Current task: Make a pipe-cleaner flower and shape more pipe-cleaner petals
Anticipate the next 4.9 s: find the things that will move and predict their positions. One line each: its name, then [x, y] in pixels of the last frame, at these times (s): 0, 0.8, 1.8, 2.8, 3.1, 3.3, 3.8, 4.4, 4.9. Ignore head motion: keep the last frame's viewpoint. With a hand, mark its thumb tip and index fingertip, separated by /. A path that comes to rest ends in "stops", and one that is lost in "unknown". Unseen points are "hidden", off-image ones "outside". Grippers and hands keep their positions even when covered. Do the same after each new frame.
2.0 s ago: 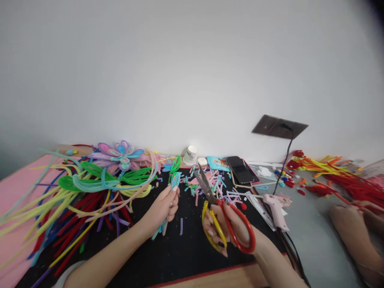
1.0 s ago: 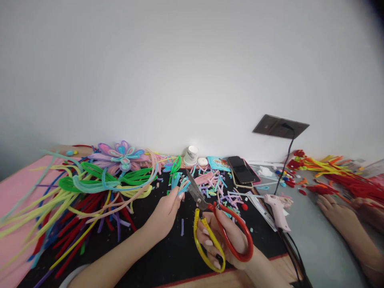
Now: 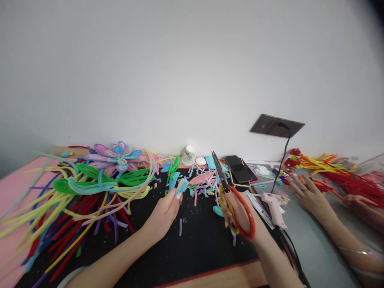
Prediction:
blue and pink pipe-cleaner petal bunch: [178, 194] [176, 206] [182, 205] [179, 214] [180, 214] [189, 212] [183, 217] [181, 216] [179, 223]
teal, blue and pink pipe-cleaner strands: hidden hidden [179, 190] [178, 198] [178, 200] [175, 217] stops
left hand: [180, 194]/[181, 203] [186, 195]/[189, 204] [180, 194]/[182, 202] [175, 202]/[178, 197] [179, 201]/[179, 196] [179, 197]/[181, 192] [184, 199]/[186, 194] [189, 204]/[189, 213] [191, 212]/[181, 221]
right hand: [221, 190]/[226, 205] [200, 194]/[197, 190] [196, 185]/[198, 190] [191, 199]/[191, 198] [192, 196]/[193, 199] [199, 189]/[199, 194] [193, 193]/[191, 198] [194, 195]/[190, 199] [193, 195]/[193, 193]

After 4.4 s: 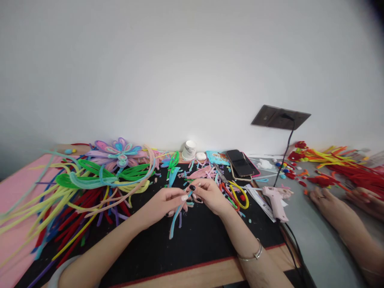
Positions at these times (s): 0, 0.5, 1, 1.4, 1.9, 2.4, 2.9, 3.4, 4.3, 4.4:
blue and pink pipe-cleaner petal bunch: [179, 208] [178, 215] [183, 214] [181, 201] [179, 191] [180, 194] [182, 200] [182, 199] [180, 195] [181, 193]
left hand: [187, 196]/[188, 206] [189, 204]/[180, 213] [193, 210]/[185, 223] [185, 192]/[182, 202] [177, 185]/[169, 189] [176, 190]/[170, 195] [180, 193]/[172, 195] [181, 194]/[174, 197] [173, 188]/[176, 191] [176, 189]/[178, 189]
right hand: [192, 188]/[188, 192] [191, 188]/[192, 186] [190, 190]/[192, 190] [190, 189]/[192, 189] [185, 199]/[183, 195] [184, 201]/[186, 196] [183, 208]/[188, 205] [182, 209]/[184, 217] [180, 202]/[183, 214] [183, 200]/[187, 211]

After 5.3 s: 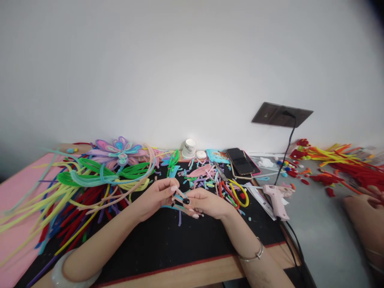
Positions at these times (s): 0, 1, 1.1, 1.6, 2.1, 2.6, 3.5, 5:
blue and pink pipe-cleaner petal bunch: [180, 197] [163, 184] [163, 182] [160, 177] [161, 179] [165, 180] [177, 187] [182, 193]
mint green pipe cleaner: hidden [180, 191] [181, 186] [193, 168] [181, 174] [177, 179] [175, 183] [186, 196]
left hand: [178, 187]/[174, 195] [169, 171]/[170, 176] [167, 170]/[169, 175] [163, 169]/[164, 172] [166, 170]/[167, 172] [169, 172]/[174, 172] [180, 188]/[180, 198] [181, 197]/[181, 197]
right hand: [186, 200]/[194, 210] [188, 193]/[184, 193] [190, 187]/[187, 187] [207, 170]/[209, 171] [198, 177]/[200, 179] [191, 185]/[189, 187] stops

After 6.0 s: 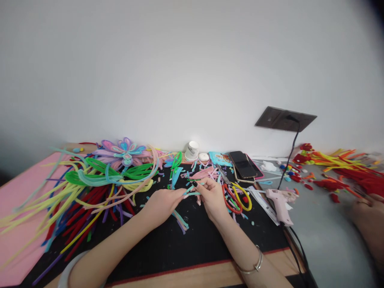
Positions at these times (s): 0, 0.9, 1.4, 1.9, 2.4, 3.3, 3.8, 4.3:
mint green pipe cleaner: [191, 194] [191, 192] [191, 190] [193, 189] [190, 193] [191, 196] [192, 197] [195, 184]
right hand: [195, 183]/[197, 187] [196, 184]/[197, 191] [235, 168]/[242, 159] [202, 177]/[195, 172] [193, 187]/[193, 192] [194, 185]/[196, 192] [194, 186]/[197, 192] [197, 189]/[192, 180]

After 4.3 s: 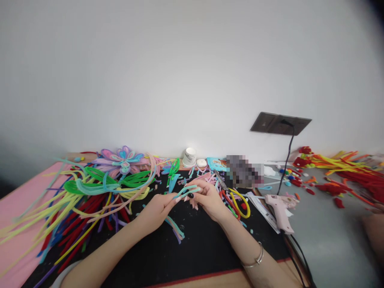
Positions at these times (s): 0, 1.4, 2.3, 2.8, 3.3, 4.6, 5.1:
blue and pink pipe-cleaner petal bunch: [185, 194] [186, 199] [184, 199] [183, 205] [183, 205] [179, 201] [179, 203]
mint green pipe cleaner: [190, 191] [191, 192] [187, 195] [178, 199] [181, 194] [174, 197] [172, 199]
left hand: [179, 197]/[186, 202] [179, 204]/[177, 213] [180, 202]/[179, 215] [185, 207]/[181, 223] [184, 210]/[182, 222] [183, 203]/[185, 203] [182, 200]/[183, 203]
right hand: [190, 196]/[186, 187] [185, 199]/[191, 207] [185, 200]/[183, 204] [186, 202]/[186, 205] [186, 204]/[189, 210] [193, 191]/[192, 185] [188, 198]/[190, 194]

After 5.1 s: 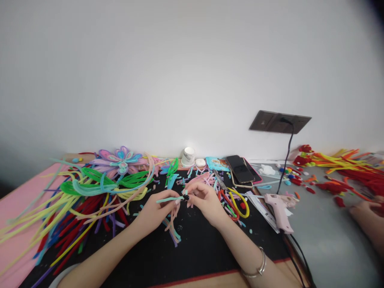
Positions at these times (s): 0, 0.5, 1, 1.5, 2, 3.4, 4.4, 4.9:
blue and pink pipe-cleaner petal bunch: [176, 203] [176, 201] [175, 200] [171, 200] [178, 207] [180, 217] stops
mint green pipe cleaner: [169, 199] [166, 194] [166, 196] [164, 193] [166, 199] [169, 217] [176, 210] [177, 218]
left hand: [180, 200]/[181, 204] [177, 196]/[177, 195] [177, 196]/[178, 193] [175, 194]/[174, 192] [179, 204]/[179, 205] [181, 209]/[181, 210] stops
right hand: [185, 198]/[187, 195] [184, 202]/[184, 200] [187, 203]/[183, 202] [179, 210]/[178, 213] [180, 205]/[179, 202] [185, 218]/[186, 220] [183, 229]/[185, 220] [183, 220]/[181, 205]

